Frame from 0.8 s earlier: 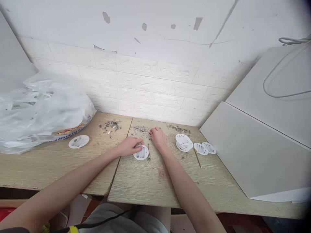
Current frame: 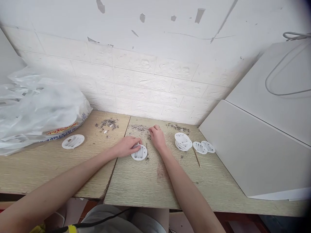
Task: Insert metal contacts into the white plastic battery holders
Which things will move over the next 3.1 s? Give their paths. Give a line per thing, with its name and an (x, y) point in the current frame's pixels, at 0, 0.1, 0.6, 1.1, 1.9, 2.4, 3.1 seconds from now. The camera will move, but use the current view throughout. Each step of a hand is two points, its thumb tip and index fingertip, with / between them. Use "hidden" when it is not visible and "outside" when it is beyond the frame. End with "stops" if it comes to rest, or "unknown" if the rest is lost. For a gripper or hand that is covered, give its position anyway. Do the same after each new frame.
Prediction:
small metal contact: hidden hidden (148, 127) (139, 131) stops
small dark screwdriver-like tool: hidden hidden (154, 131) (147, 134) (146, 134) (148, 133) (148, 135)
left hand: (140, 147)/(141, 146) (141, 146)/(142, 144) (140, 140)/(140, 138) (141, 135)/(138, 139) (141, 134)/(143, 134) (140, 133)/(138, 138) (139, 133)/(137, 139)
right hand: (152, 131)/(148, 130) (151, 131)/(147, 131) (149, 128)/(145, 127) (141, 131)/(139, 129) (139, 131)/(136, 132) (139, 132)/(138, 132) (139, 134)/(139, 135)

